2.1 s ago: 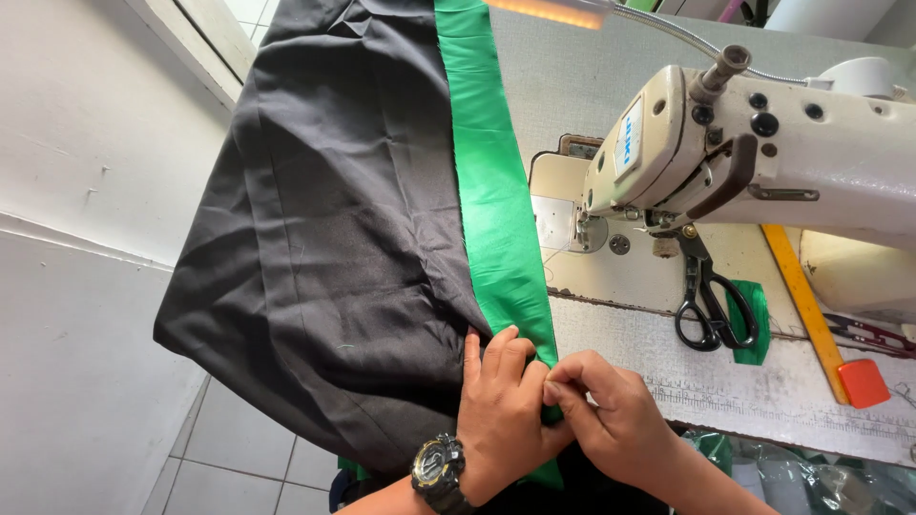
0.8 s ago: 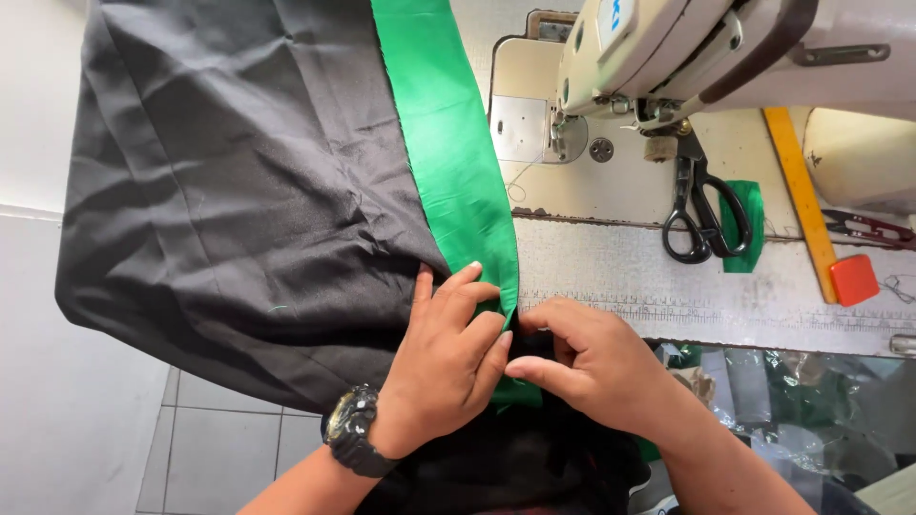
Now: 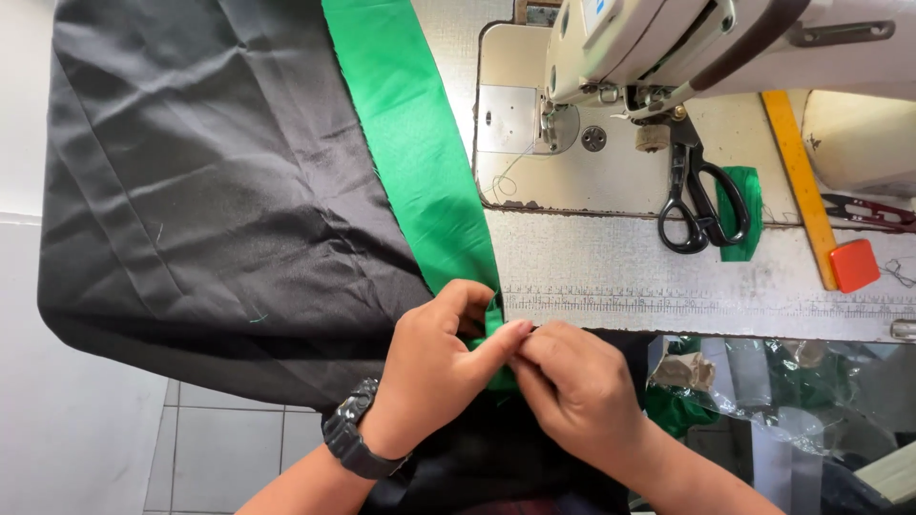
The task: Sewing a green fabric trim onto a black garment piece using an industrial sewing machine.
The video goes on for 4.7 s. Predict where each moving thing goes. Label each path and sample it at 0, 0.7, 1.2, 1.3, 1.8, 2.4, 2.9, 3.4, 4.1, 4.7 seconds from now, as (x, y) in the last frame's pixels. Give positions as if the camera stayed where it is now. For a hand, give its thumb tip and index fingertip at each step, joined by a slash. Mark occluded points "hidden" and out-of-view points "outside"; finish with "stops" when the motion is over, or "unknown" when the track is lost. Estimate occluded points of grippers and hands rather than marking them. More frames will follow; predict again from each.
left hand: (518, 327)/(489, 315) (491, 319)/(501, 322) (496, 315)/(496, 326) (495, 314)/(493, 327) (497, 316)/(495, 325) (491, 317)/(493, 328) (483, 311)/(507, 292) (514, 291)/(491, 200) (516, 305)/(491, 198) (513, 321)/(485, 198)
right hand: (516, 354)/(514, 353) (491, 299)/(494, 299) (500, 296)/(498, 285) (502, 291)/(504, 301) (508, 291)/(508, 304) (539, 303)/(556, 314) (520, 316)/(524, 312) (547, 314)/(552, 307) (530, 284)/(540, 291) (516, 273)/(525, 284)

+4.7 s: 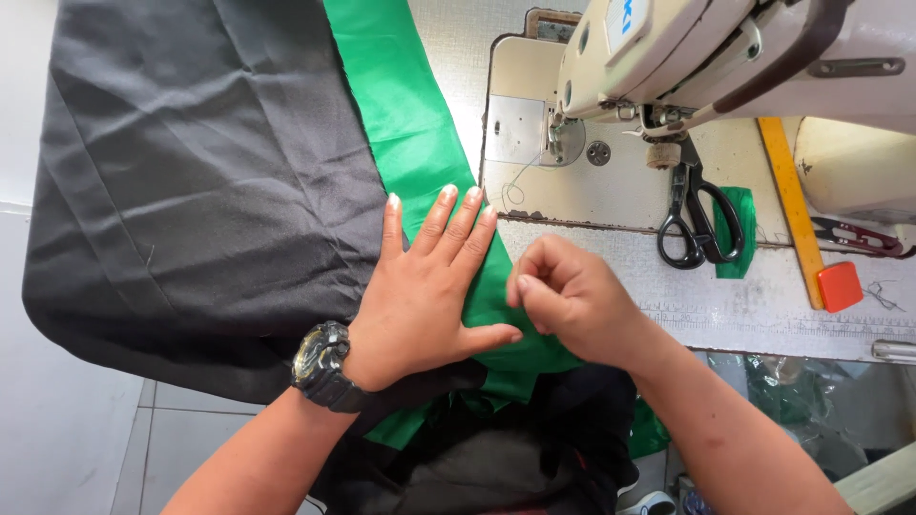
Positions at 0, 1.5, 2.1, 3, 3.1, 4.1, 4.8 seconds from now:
black garment with green trim: (281, 232) (284, 223) (292, 220) (286, 220) (284, 223) (266, 213) (273, 218)
left hand: (514, 335)/(492, 212) (477, 327)/(454, 327) (476, 325)/(458, 335) (462, 314)/(457, 327) (461, 312)/(451, 329) (491, 327)/(461, 318) (447, 260)/(459, 208)
right hand: (520, 288)/(529, 299) (480, 416)/(472, 389) (462, 381)/(456, 354) (490, 295)/(499, 300) (509, 275)/(506, 278) (544, 267)/(552, 242) (489, 320)/(500, 324)

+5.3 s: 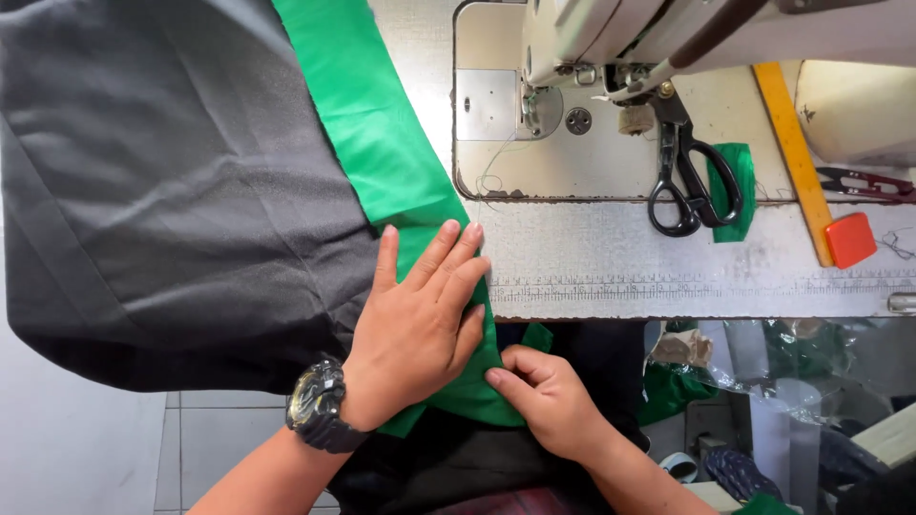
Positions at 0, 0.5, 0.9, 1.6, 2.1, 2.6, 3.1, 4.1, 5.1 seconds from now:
black garment with green trim: (265, 222) (258, 213) (262, 213) (255, 220) (250, 221) (249, 213) (244, 216) (253, 212) (244, 210)
left hand: (480, 307)/(488, 262) (511, 278)/(482, 211) (501, 273)/(484, 212) (522, 316)/(479, 215) (522, 321)/(480, 214) (504, 297)/(459, 186) (509, 310)/(452, 181) (479, 293)/(469, 229) (462, 276)/(452, 308)
right hand: (492, 369)/(503, 389) (525, 360)/(557, 335) (528, 356)/(539, 388) (512, 276)/(528, 281) (534, 239)/(550, 256) (492, 278)/(507, 283) (562, 175)/(586, 177) (510, 315)/(519, 297) (502, 267)/(484, 247)

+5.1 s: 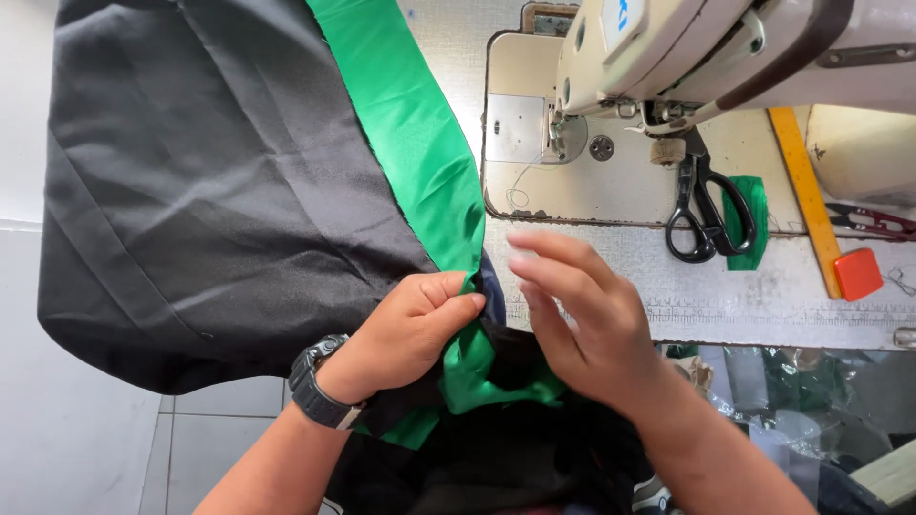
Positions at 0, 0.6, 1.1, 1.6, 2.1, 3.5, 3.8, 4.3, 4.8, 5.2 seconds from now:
black garment with green trim: (281, 222) (292, 212) (292, 222) (282, 215) (280, 216) (278, 195) (289, 211) (287, 215) (288, 220) (291, 226)
left hand: (484, 296)/(472, 326) (488, 299)/(494, 282) (502, 294)/(497, 314) (503, 299)/(477, 325) (503, 299)/(466, 325) (504, 312)/(474, 338) (559, 440)/(539, 387) (496, 244)/(480, 176) (536, 331)/(486, 188) (534, 339)/(487, 188)
right hand: (528, 289)/(513, 269) (524, 275)/(532, 291) (520, 288)/(511, 274) (511, 273)/(516, 278) (507, 280)/(515, 289) (594, 237)/(597, 239) (540, 303)/(535, 256) (547, 333)/(535, 325) (554, 306)/(569, 308) (539, 318)/(554, 328)

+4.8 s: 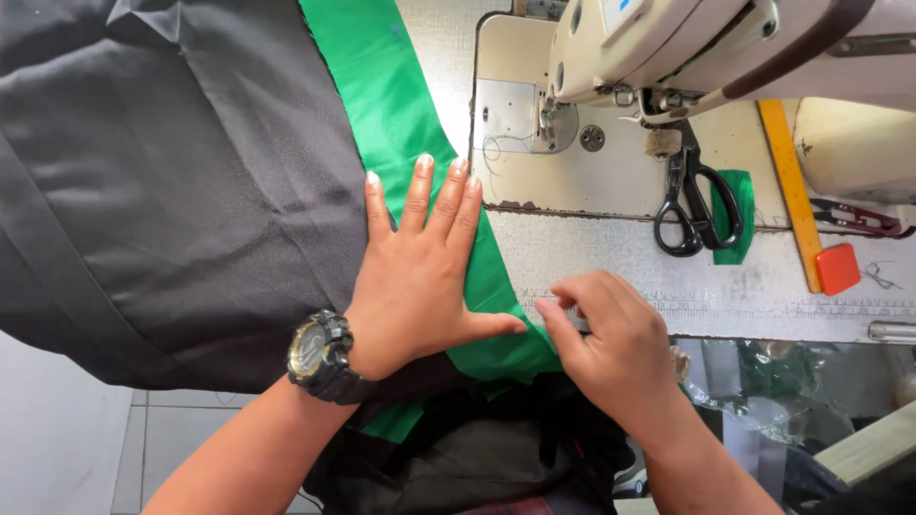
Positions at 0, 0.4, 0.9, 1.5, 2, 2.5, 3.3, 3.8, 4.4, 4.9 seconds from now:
left hand: (524, 328)/(476, 181) (522, 336)/(477, 181) (514, 318)/(482, 190) (493, 295)/(491, 209) (488, 293)/(489, 230) (502, 319)/(451, 328) (478, 322)/(435, 334) (456, 314)/(442, 347) stops
right hand: (543, 304)/(558, 305) (528, 315)/(542, 325) (514, 314)/(513, 315) (503, 316)/(530, 298) (536, 364)/(545, 354) (532, 376)/(536, 349) (505, 351)/(506, 330) (492, 284)/(470, 288) (480, 286)/(472, 287) (464, 301)/(466, 305)

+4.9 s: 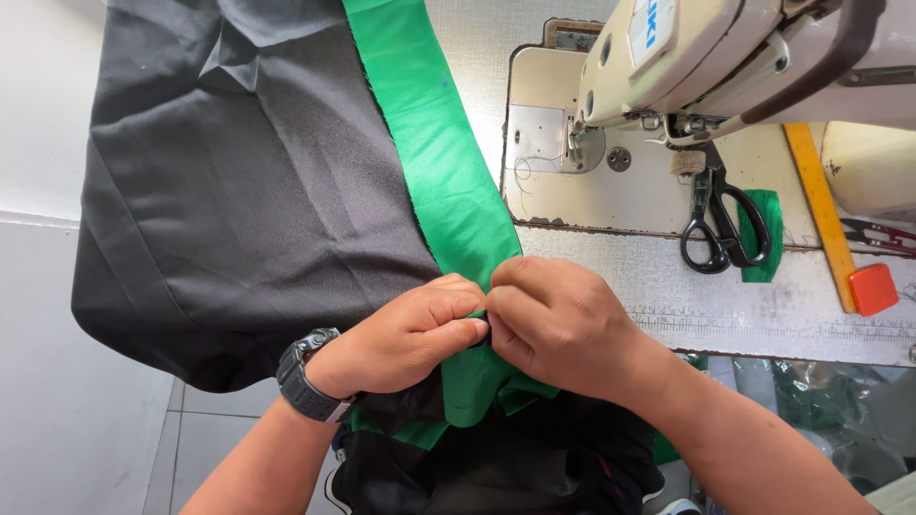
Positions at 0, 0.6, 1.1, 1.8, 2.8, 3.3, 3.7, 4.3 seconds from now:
black garment with green trim: (306, 222) (300, 225) (298, 230) (282, 217) (304, 228) stops
left hand: (482, 319)/(468, 350) (478, 318)/(473, 349) (479, 320)/(473, 351) (487, 323)/(449, 340) (549, 330)/(524, 268) (553, 340)/(526, 263) (552, 337)/(526, 260) (542, 336)/(519, 254)
right hand: (491, 303)/(492, 307) (495, 304)/(484, 308) (518, 302)/(517, 310) (594, 232)/(597, 227) (547, 377)/(548, 369) (557, 308)/(564, 311) (549, 318)/(556, 318) (543, 300)/(546, 306)

